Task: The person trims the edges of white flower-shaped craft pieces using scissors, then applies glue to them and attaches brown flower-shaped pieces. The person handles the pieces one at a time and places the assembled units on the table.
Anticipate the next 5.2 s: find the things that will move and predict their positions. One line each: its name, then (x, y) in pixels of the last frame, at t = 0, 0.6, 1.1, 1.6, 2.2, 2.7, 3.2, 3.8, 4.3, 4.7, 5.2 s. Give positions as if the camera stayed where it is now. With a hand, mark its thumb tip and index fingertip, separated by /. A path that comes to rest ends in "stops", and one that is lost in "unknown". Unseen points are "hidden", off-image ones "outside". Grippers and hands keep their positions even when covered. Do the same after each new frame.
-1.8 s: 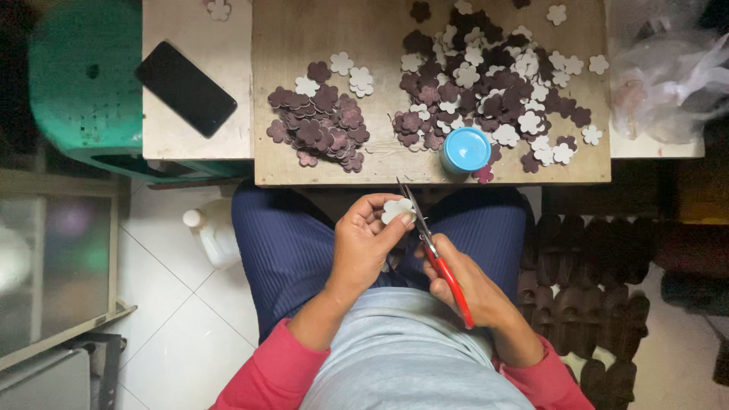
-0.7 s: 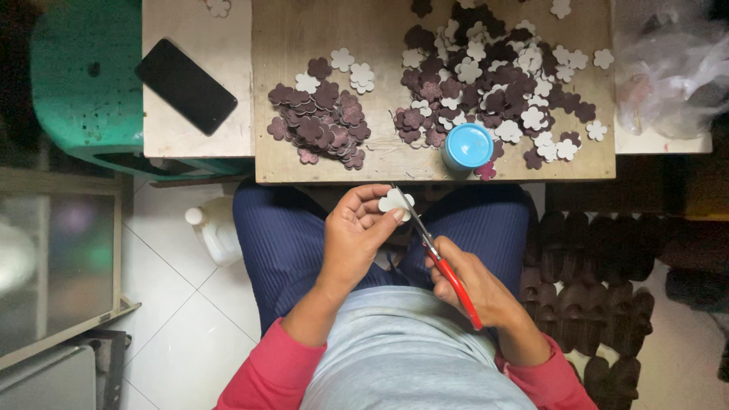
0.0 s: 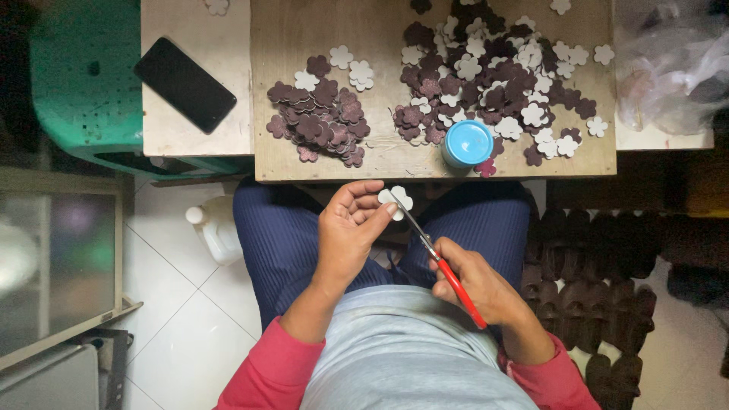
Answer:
white flower-shaped piece: (395, 203) (401, 206) (401, 206) (419, 210) (422, 215) (416, 212) (421, 220) (421, 221) (416, 219) (414, 221) (410, 226)
left hand: (392, 208)/(381, 185) (399, 211)/(392, 192) (394, 206)/(391, 196) (414, 215)/(415, 211) (419, 222)/(417, 226) (415, 213)/(412, 203) (419, 221)/(418, 209) (419, 222)/(416, 209) (416, 220)/(412, 206) (414, 222)/(415, 210) (410, 224)/(411, 213)
right hand: (430, 290)/(440, 270) (434, 283)/(422, 259) (436, 286)/(424, 259) (452, 281)/(416, 247) (445, 283)/(423, 246) (440, 283)/(427, 254) (444, 283)/(420, 239) (446, 285)/(422, 241) (447, 284)/(426, 251) (443, 283)/(424, 250) (444, 289)/(425, 255)

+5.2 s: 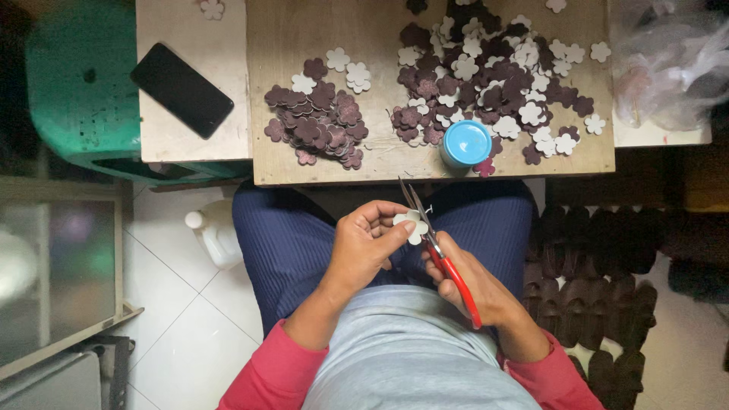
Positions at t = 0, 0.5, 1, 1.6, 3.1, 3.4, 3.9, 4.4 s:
white flower-shaped piece: (410, 227) (399, 228) (392, 227) (393, 213) (389, 210) (388, 208) stops
left hand: (410, 225)/(410, 213) (399, 225)/(399, 210) (390, 223)/(389, 209) (401, 216)/(391, 198) (389, 215)/(380, 193) (385, 213)/(377, 191) (379, 210)/(369, 189) (377, 209)/(367, 190)
right hand: (445, 290)/(425, 255) (441, 296)/(429, 266) (438, 294)/(433, 272) (430, 285)/(427, 261) (432, 288)/(432, 266) (431, 290)/(434, 269) (430, 295)/(434, 271) (429, 295)/(432, 272)

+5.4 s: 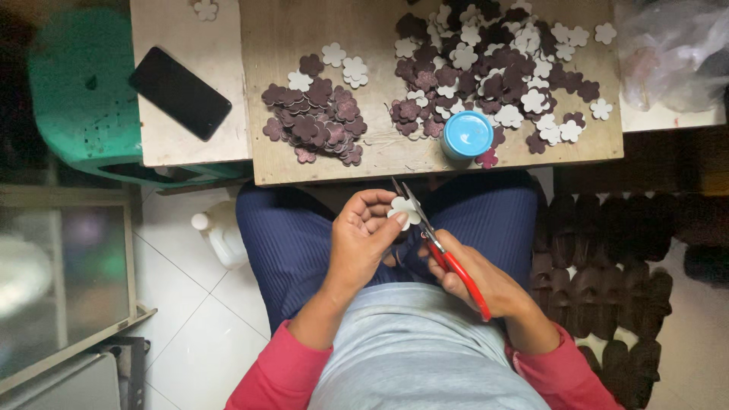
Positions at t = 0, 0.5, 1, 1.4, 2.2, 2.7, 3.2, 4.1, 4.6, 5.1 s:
left hand: (400, 218)/(393, 199) (414, 222)/(408, 214) (417, 223)/(411, 217) (416, 222)/(407, 212) (412, 217)/(408, 207) (407, 216)/(407, 204) (405, 213)/(405, 203) (407, 214)/(407, 207) (405, 215)/(404, 204) (400, 216)/(399, 202)
right hand: (446, 284)/(428, 255) (449, 285)/(412, 241) (446, 285)/(421, 247) (437, 281)/(429, 254) (440, 283)/(422, 248) (441, 283)/(426, 250) (436, 286)/(424, 251) (440, 286)/(427, 253) (437, 285)/(432, 257) (440, 285)/(434, 260)

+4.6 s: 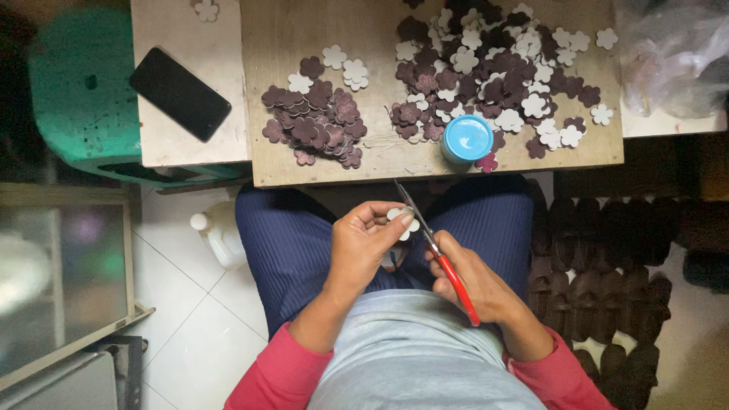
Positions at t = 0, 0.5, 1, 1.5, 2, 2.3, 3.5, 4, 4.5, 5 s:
red-handled scissors: (435, 249) (435, 250) (436, 248) (432, 243) (433, 245) (432, 247) (407, 234) (411, 239) (416, 242) (419, 248)
white flower-shaped piece: (402, 222) (397, 221) (394, 211) (396, 209) (396, 210) (393, 210) (373, 202) stops
left hand: (405, 218)/(404, 207) (400, 219)/(399, 205) (393, 212)/(389, 194) (405, 213)/(395, 198) (405, 216)/(397, 198) (400, 216)/(392, 198) (379, 207)/(371, 192) (377, 208)/(369, 191) (374, 209)/(365, 189) (371, 209)/(359, 188)
right hand: (437, 289)/(431, 261) (439, 289)/(434, 264) (434, 282)/(434, 262) (426, 276)/(425, 250) (438, 280)/(427, 254) (431, 281)/(428, 258) (411, 264)/(395, 242) (415, 269)/(406, 249) (417, 274)/(418, 257) (418, 280)/(426, 261)

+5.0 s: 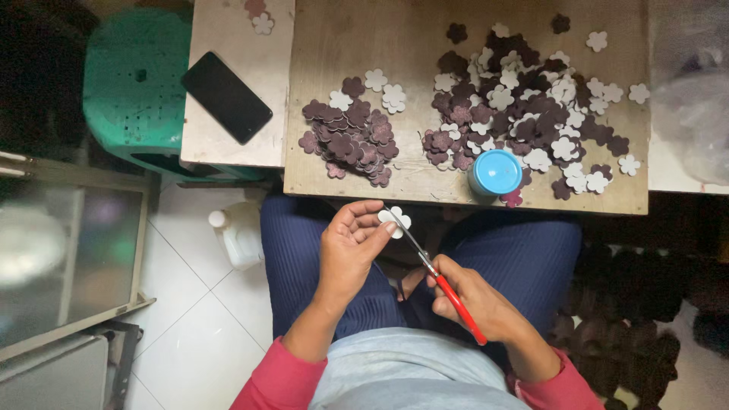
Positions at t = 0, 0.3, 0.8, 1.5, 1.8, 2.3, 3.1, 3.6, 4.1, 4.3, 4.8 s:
red-handled scissors: (433, 272) (434, 269) (438, 266) (443, 267) (445, 267) (445, 267) (446, 267) (446, 268) (446, 273) (447, 275) (450, 278)
white flower-shaped piece: (394, 221) (399, 221) (408, 228) (421, 236) (427, 238) (426, 237) (427, 241) (421, 242) (415, 243) (414, 244) (409, 243)
left hand: (390, 228)/(380, 205) (396, 226)/(389, 207) (409, 232)/(404, 216) (417, 238)/(414, 230) (424, 241)/(421, 236) (423, 237)/(420, 229) (426, 241)/(424, 230) (420, 242)/(418, 228) (414, 240)/(413, 227) (414, 241)/(414, 230) (409, 239)/(408, 225)
right hand: (430, 304)/(438, 286) (436, 304)/(421, 281) (444, 300)/(421, 278) (454, 303)/(419, 261) (452, 303)/(426, 268) (446, 303)/(433, 274) (450, 305)/(435, 268) (448, 305)/(436, 277) (445, 306)/(441, 284) (445, 310)/(443, 287) (446, 309)/(451, 292)

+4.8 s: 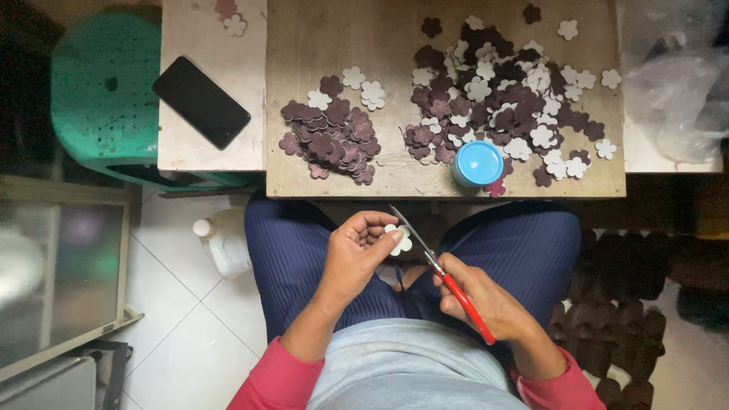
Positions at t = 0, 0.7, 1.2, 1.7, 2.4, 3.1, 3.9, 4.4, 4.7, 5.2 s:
red-handled scissors: (440, 271) (443, 275) (443, 267) (436, 261) (431, 267) (432, 266) (432, 267) (433, 268) (434, 267) (439, 254)
white flower-shaped piece: (398, 239) (391, 237) (384, 225) (377, 210) (392, 221) (398, 230) (401, 232) (401, 233) (399, 232) (393, 222)
left hand: (397, 235)/(396, 222) (394, 234)/(388, 221) (384, 227)/(376, 205) (378, 212)/(374, 196) (392, 223)/(386, 201) (399, 227)/(396, 215) (403, 229)/(397, 220) (404, 230)/(398, 220) (401, 230)/(396, 219) (388, 223)/(386, 211)
right hand: (437, 303)/(442, 285) (444, 309)/(448, 288) (440, 297)/(448, 285) (434, 286)/(428, 277) (437, 294)/(419, 278) (428, 298)/(426, 277) (426, 298)/(429, 278) (425, 298)/(433, 279) (428, 294)/(437, 282) (432, 279)/(438, 275)

